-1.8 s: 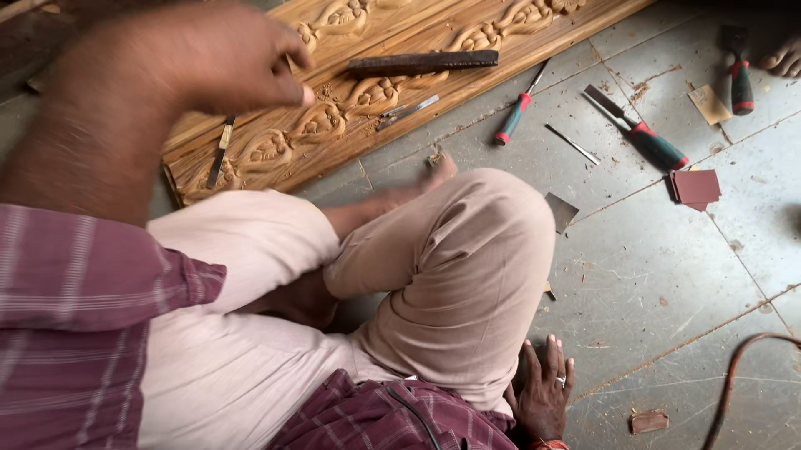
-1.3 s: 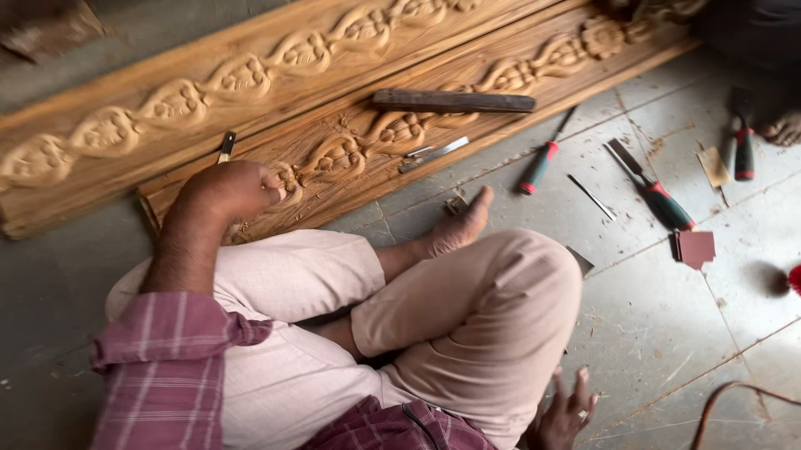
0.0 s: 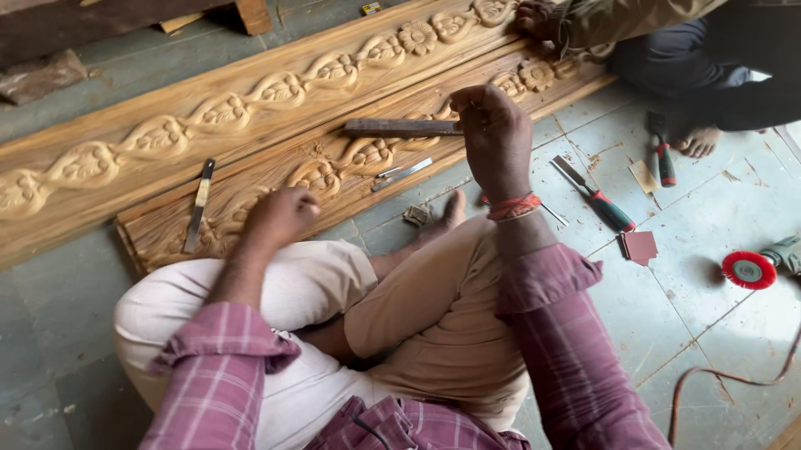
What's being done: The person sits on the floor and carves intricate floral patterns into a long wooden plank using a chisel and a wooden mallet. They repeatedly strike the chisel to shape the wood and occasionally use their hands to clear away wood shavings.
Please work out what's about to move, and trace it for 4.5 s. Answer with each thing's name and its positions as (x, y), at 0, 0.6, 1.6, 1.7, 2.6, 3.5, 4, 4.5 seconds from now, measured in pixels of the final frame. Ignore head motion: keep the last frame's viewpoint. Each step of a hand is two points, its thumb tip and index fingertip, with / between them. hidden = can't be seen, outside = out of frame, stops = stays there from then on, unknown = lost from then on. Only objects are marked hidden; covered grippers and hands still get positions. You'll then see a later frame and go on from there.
dark wooden mallet stick: (413, 127) (413, 127) (413, 127) (413, 127) (413, 127) (413, 127) (428, 128) (427, 153)
thin dark metal carving chisel: hidden hidden hidden hidden (502, 261) (394, 137) (348, 145) (352, 161)
left hand: (319, 213)/(317, 207) (369, 226)/(373, 220) (244, 214)/(237, 215) (247, 213)/(245, 214) (262, 189)/(261, 186) (389, 153)/(392, 144) (340, 160)/(342, 156) (344, 170)/(341, 163)
right hand: (463, 109)/(457, 106) (572, 139)/(571, 135) (553, 207)/(555, 199) (565, 210)/(566, 201) (507, 272)/(511, 267) (396, 110)/(396, 108) (417, 154)/(426, 113) (428, 117)/(425, 128)

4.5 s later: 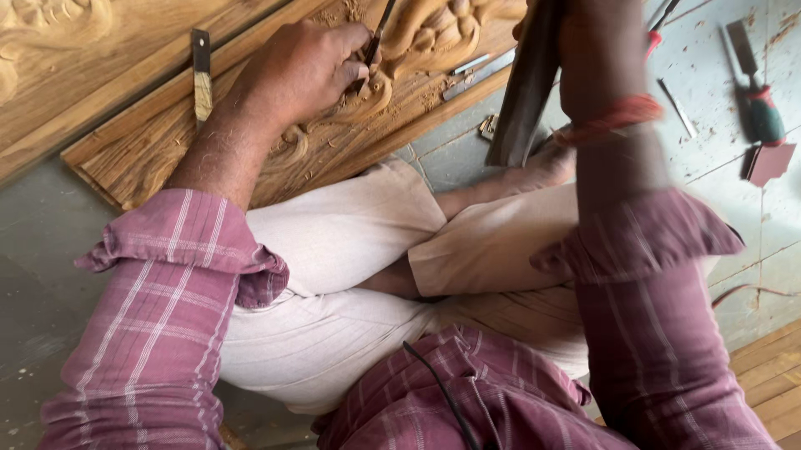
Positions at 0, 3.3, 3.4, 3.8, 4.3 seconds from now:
dark wooden mallet stick: (536, 56) (495, 93) (474, 95) (493, 99) (466, 95)
thin dark metal carving chisel: (378, 35) hidden (358, 88) (360, 87) (350, 75)
right hand: outside (475, 104)/(498, 90) (474, 115)/(489, 83) (475, 108)/(490, 88) (476, 123)/(473, 76)

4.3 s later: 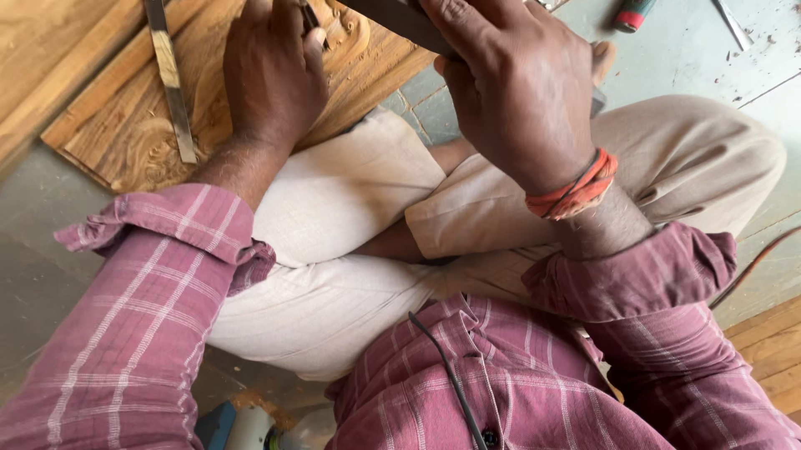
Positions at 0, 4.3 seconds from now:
dark wooden mallet stick: (432, 27) (488, 7)
thin dark metal carving chisel: (310, 18) (333, 10)
left hand: (309, 32)/(298, 12) (309, 3)/(306, 3)
right hand: (450, 62)/(436, 0) (455, 0)/outside

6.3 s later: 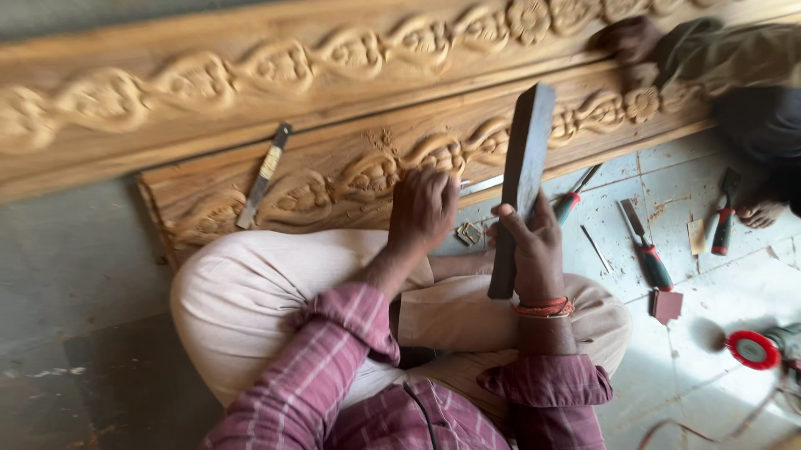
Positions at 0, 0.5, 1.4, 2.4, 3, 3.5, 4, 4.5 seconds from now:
dark wooden mallet stick: (522, 190) (502, 169) (498, 184) (497, 190) (466, 201) (482, 196) (477, 202) (474, 202)
thin dark metal carving chisel: (441, 184) (410, 179) (411, 179) (408, 182) (409, 180) (412, 180) (414, 186) (418, 187)
left hand: (455, 180)/(448, 192) (446, 161)/(441, 168) (444, 160)/(439, 170) (442, 161)/(437, 170) (437, 161)/(434, 168) (438, 161)/(434, 176) (443, 169)/(437, 185) (445, 172)/(439, 188)
right hand: (505, 209)/(519, 179) (480, 205)/(512, 166) (476, 213)/(513, 174) (475, 216)/(514, 176) (450, 238)/(490, 191) (446, 235)/(495, 191) (454, 235)/(505, 203) (449, 241)/(489, 209)

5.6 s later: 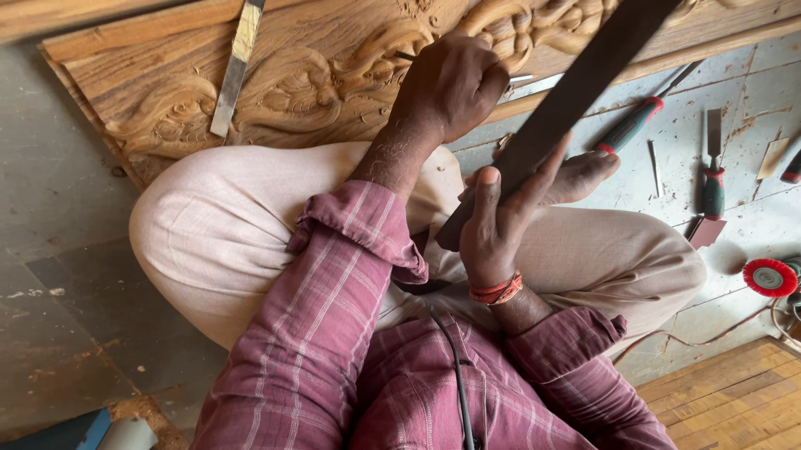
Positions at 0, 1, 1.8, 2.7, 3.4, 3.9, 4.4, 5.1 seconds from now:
dark wooden mallet stick: (561, 110) (514, 87) (607, 115) (584, 121) (574, 123) (550, 125) (524, 126) (526, 130)
thin dark metal carving chisel: (456, 70) hidden (471, 64) (464, 61) (457, 61) (458, 62) (465, 65) (462, 75)
left hand: (495, 64)/(475, 91) (490, 72)/(468, 90) (519, 49)/(501, 56) (518, 51)/(500, 57) (518, 50)/(495, 55) (516, 49)/(495, 59) (514, 52)/(498, 58) (513, 59)/(496, 72)
right hand: (486, 172)/(562, 138) (473, 172)/(539, 131) (544, 153)/(616, 131) (528, 153)/(599, 125) (525, 153)/(596, 123) (503, 155)/(578, 117) (493, 153)/(564, 117) (485, 165)/(548, 131)

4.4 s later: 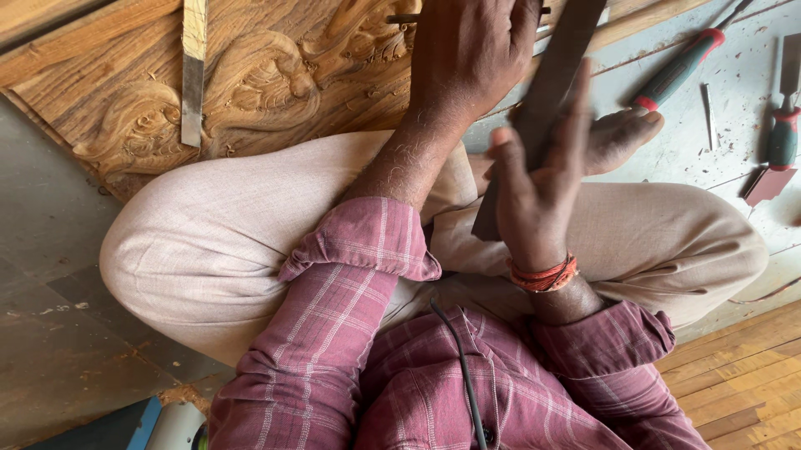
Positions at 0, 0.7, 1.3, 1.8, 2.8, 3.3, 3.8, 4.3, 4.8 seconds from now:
dark wooden mallet stick: (551, 87) (553, 91) (591, 91) (540, 83) (565, 75) (765, 65) (718, 28) outside (783, 58)
thin dark metal carving chisel: (467, 15) (465, 29) (463, 26) (461, 27) (543, 52) outside outside outside outside
left hand: outside outside/(517, 15) (530, 3)/(504, 40) (526, 9)/(498, 42) (510, 25)/(477, 47) outside outside (420, 6)/outside (467, 142)/(473, 141)
right hand: (510, 124)/(605, 71) (500, 139)/(583, 91) (519, 139)/(601, 106) (486, 145)/(567, 99) (489, 141)/(576, 100) (610, 151)/(750, 121) (634, 89)/outside (660, 53)/outside (747, 79)/(777, 28)

